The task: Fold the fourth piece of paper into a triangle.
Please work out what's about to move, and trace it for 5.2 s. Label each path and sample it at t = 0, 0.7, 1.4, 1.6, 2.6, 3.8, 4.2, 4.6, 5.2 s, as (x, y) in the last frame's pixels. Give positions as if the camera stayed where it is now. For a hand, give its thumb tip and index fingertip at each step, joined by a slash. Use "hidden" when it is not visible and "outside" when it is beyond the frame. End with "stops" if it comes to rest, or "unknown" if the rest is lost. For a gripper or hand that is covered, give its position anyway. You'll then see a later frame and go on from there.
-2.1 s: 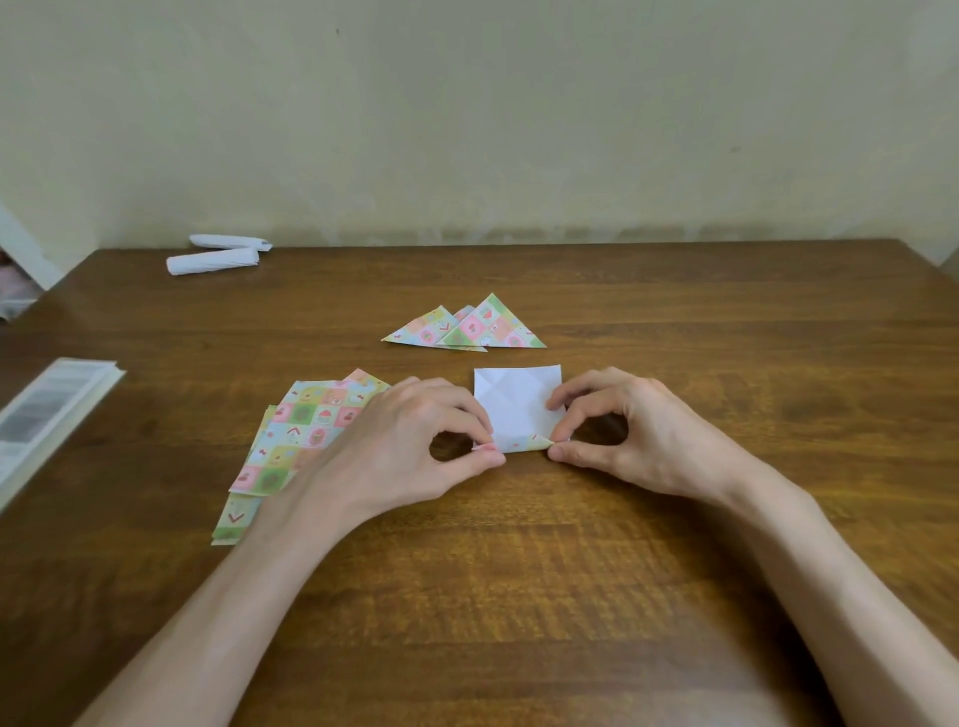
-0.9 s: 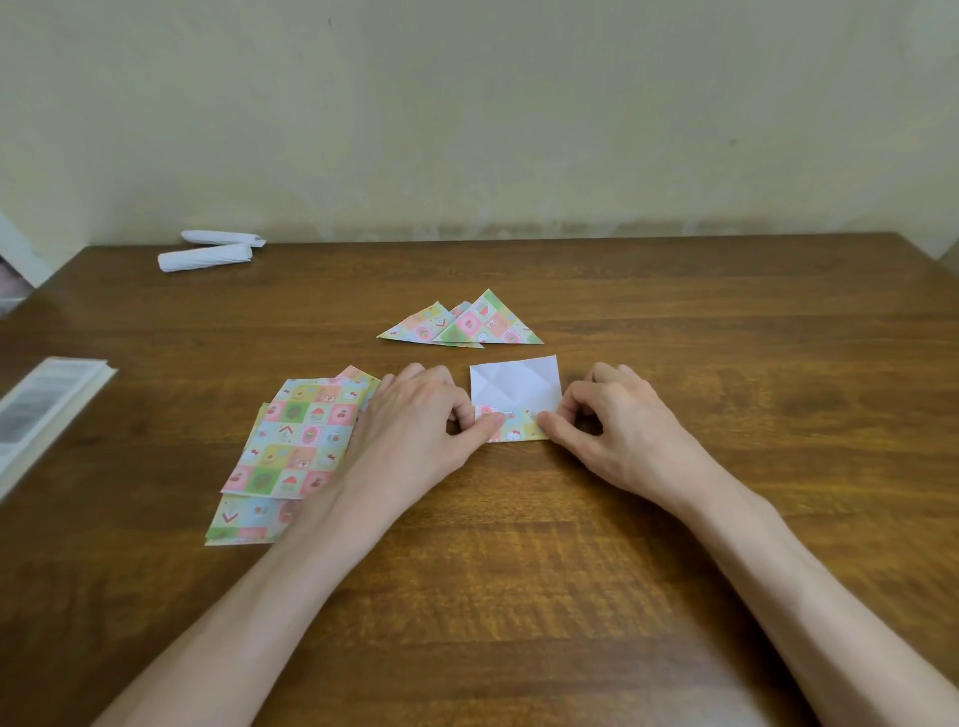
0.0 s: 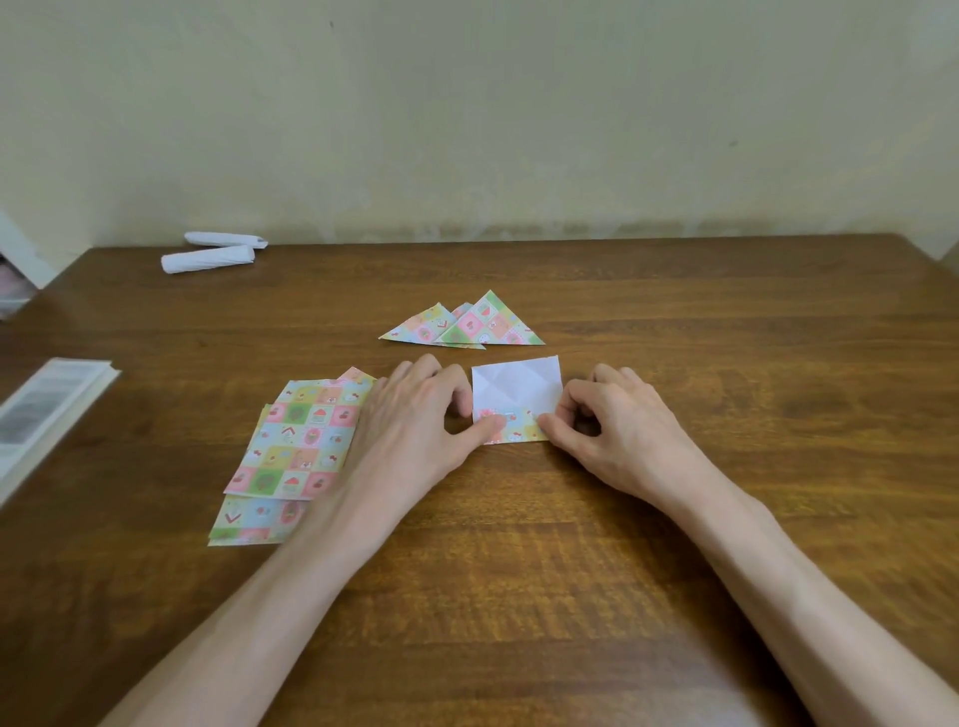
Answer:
left hand: (506, 415)/(464, 414) (501, 424)/(507, 406) (502, 430)/(510, 408) (493, 431)/(506, 410) (486, 434)/(503, 411) (499, 427)/(526, 423) (501, 427)/(529, 427) (500, 428)/(528, 429) (493, 433)/(515, 426)
right hand: (539, 419)/(568, 434) (540, 417)/(567, 432) (496, 432)/(514, 429) (490, 431)/(515, 429) (482, 434)/(508, 424) (525, 432)/(529, 379) (541, 429)/(534, 370) (561, 432)/(545, 360) (596, 423)/(550, 356)

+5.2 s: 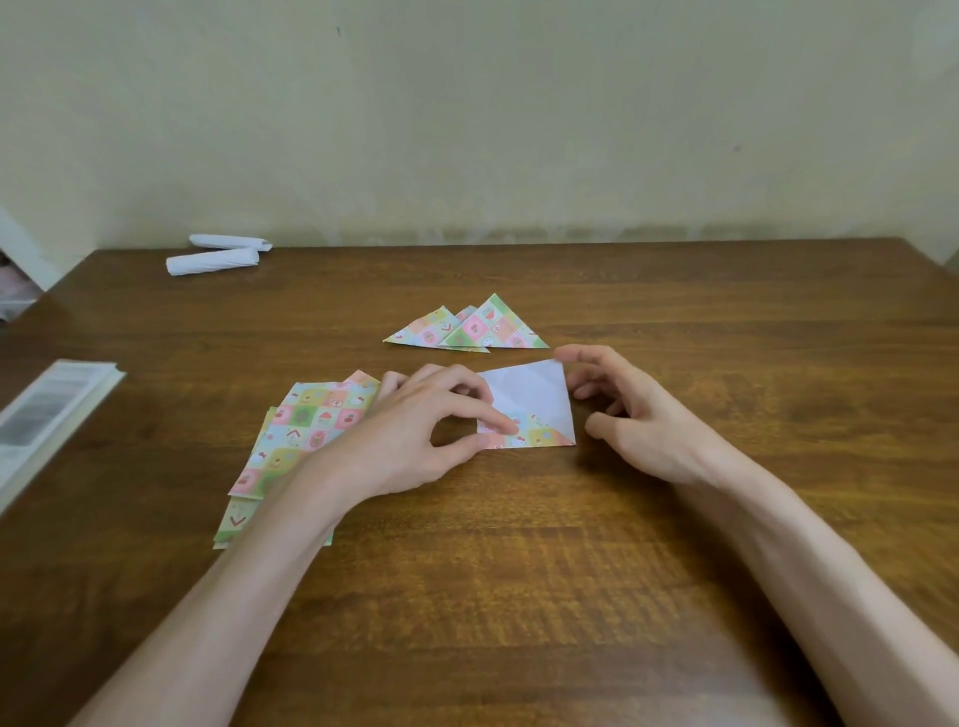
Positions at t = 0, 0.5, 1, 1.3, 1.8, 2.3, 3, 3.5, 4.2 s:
pastel patterned origami paper: (526, 406) (528, 414) (519, 418) (526, 421) (519, 422) stops
left hand: (498, 437)/(519, 430) (494, 436)/(517, 433) (530, 467)/(512, 439) (507, 455)/(506, 445) (498, 429)/(472, 443) (500, 427)/(463, 442) (502, 426)/(484, 424) (498, 421)/(514, 412) (494, 422)/(490, 422)
right hand: (600, 427)/(555, 360) (575, 406)/(553, 398) (543, 440)/(538, 433) (545, 444)/(545, 432) (537, 416)/(548, 429) (537, 418)/(536, 401) (534, 415)/(515, 396) (535, 421)/(515, 402) (512, 416)/(523, 406)

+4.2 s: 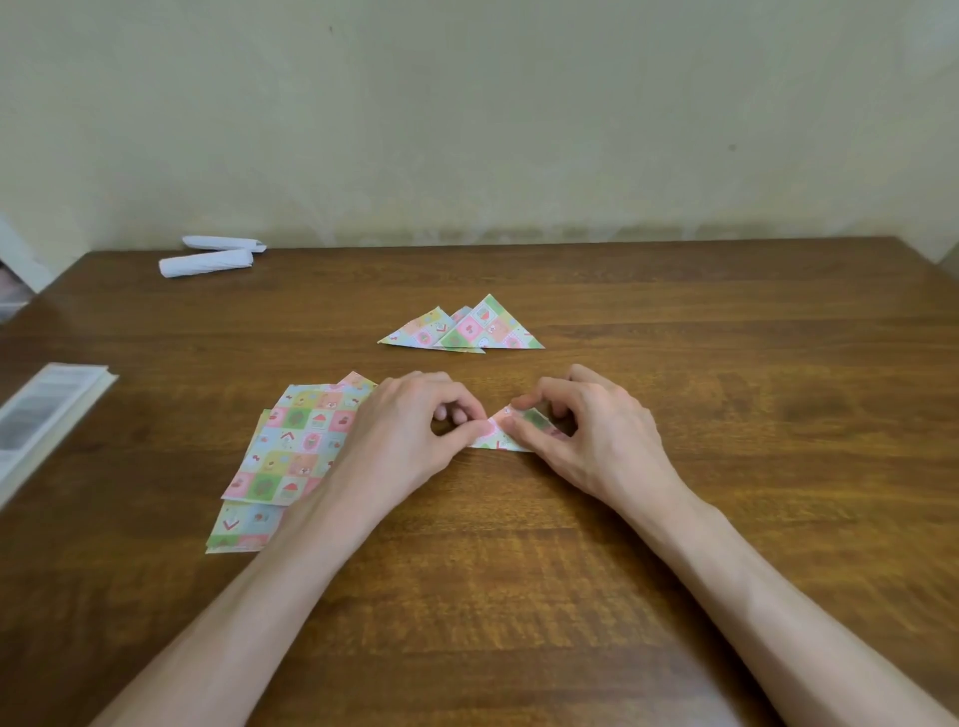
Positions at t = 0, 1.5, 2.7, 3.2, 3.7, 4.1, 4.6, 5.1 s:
left hand: (489, 423)/(485, 423) (483, 433)/(500, 415) (491, 435)/(500, 416) (500, 433)/(496, 419) (498, 437)/(517, 430) (496, 434)/(523, 435) (496, 435)/(521, 432) (498, 438)/(496, 401)
right hand: (507, 417)/(518, 407) (501, 421)/(503, 417) (494, 442)/(505, 420) (518, 446)/(506, 389) (536, 445)/(523, 352) (554, 449)/(535, 346) (607, 455)/(544, 356) (528, 439)/(533, 403)

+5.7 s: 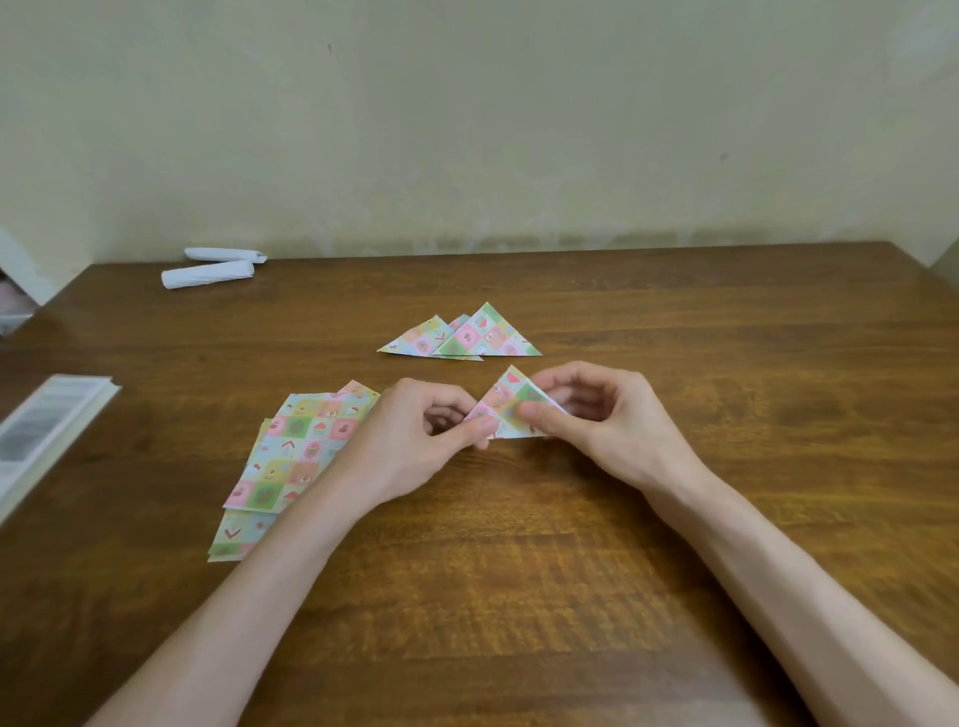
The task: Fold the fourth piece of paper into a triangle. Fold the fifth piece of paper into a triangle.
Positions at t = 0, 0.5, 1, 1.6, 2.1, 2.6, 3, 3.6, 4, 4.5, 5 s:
pastel patterned origami paper: (512, 408) (521, 406) (523, 395) (493, 374) (438, 344) stops
pastel patterned origami paper: (301, 450) (301, 450) (301, 450) (301, 450) (301, 450) (301, 450) (301, 450) (289, 459) (294, 465) (389, 415) (479, 384)
left hand: (494, 420)/(491, 437) (500, 425)/(491, 449) (483, 416)/(475, 432) (445, 383)/(458, 396) (371, 346)/(378, 321) (341, 329)/(358, 310) (304, 332)/(330, 307) (302, 334)/(324, 306) (304, 334)/(326, 308) (365, 310)/(407, 317) (458, 391)/(467, 373)
right hand: (526, 414)/(531, 399) (513, 435)/(521, 449) (542, 407)/(544, 430) (531, 388)/(535, 389) (473, 350)/(476, 352) (370, 409)/(401, 386) (328, 435)/(368, 378) (300, 455)/(321, 405) (305, 450)/(322, 414) (401, 398)/(414, 309) (520, 377)/(506, 363)

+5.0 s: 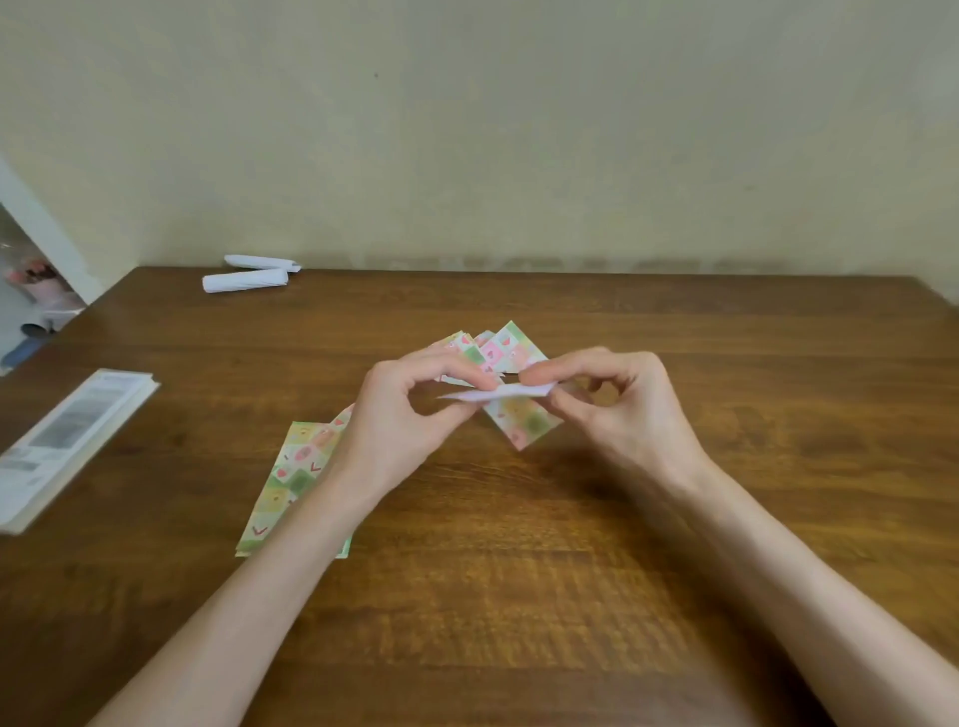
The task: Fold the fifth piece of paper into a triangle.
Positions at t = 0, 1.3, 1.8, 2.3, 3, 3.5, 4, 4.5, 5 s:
pastel patterned origami paper: (506, 399) (564, 443) (561, 449) stops
left hand: (482, 404)/(493, 388) (518, 450)/(510, 457) (522, 457)/(501, 477) (522, 450)/(499, 475) (522, 449)/(490, 474) (521, 449)/(489, 473) (516, 458)/(491, 475) (494, 462)/(493, 465) (528, 460)/(526, 455)
right hand: (544, 395)/(531, 380) (569, 444)/(578, 462) (565, 437)/(585, 458) (557, 440)/(573, 449) (557, 437)/(572, 444) (553, 438)/(557, 444) (553, 444)/(559, 447) (553, 442)/(553, 441) (552, 443)/(547, 440)

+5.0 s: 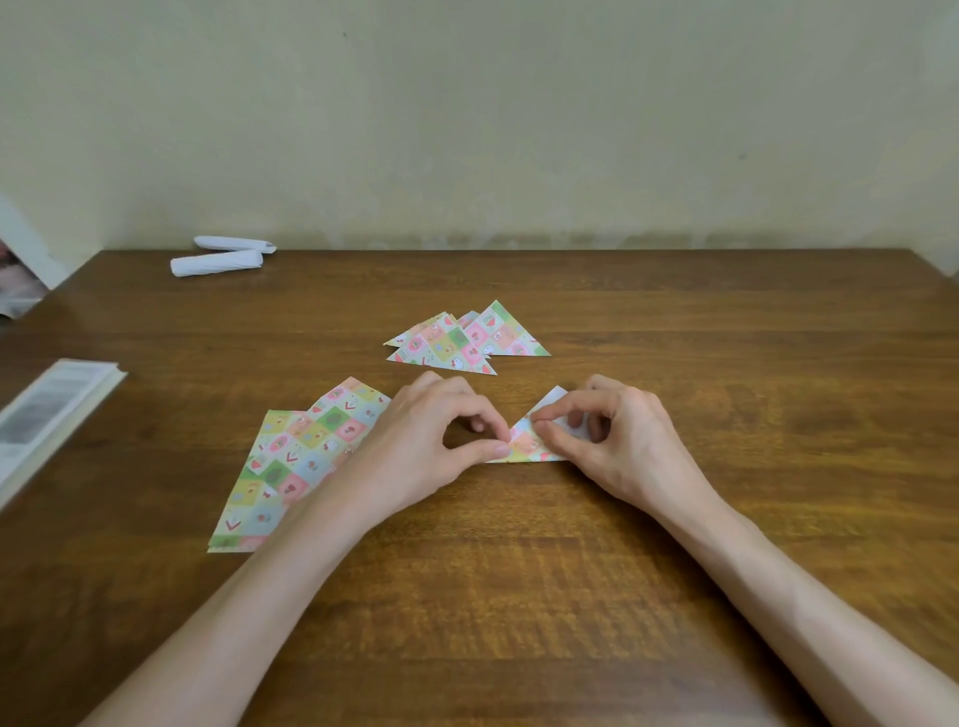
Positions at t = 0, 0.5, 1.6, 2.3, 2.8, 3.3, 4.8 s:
left hand: (514, 445)/(512, 439) (509, 448)/(512, 438) (482, 443)/(516, 433) (495, 444)/(512, 436) (502, 451)/(511, 437) (501, 450)/(514, 436) (534, 448)/(518, 440)
right hand: (539, 426)/(533, 423) (540, 425)/(534, 423) (498, 452)/(545, 427) (500, 454)/(541, 428) (502, 451)/(541, 423) (512, 453)/(538, 425) (530, 455)/(536, 405)

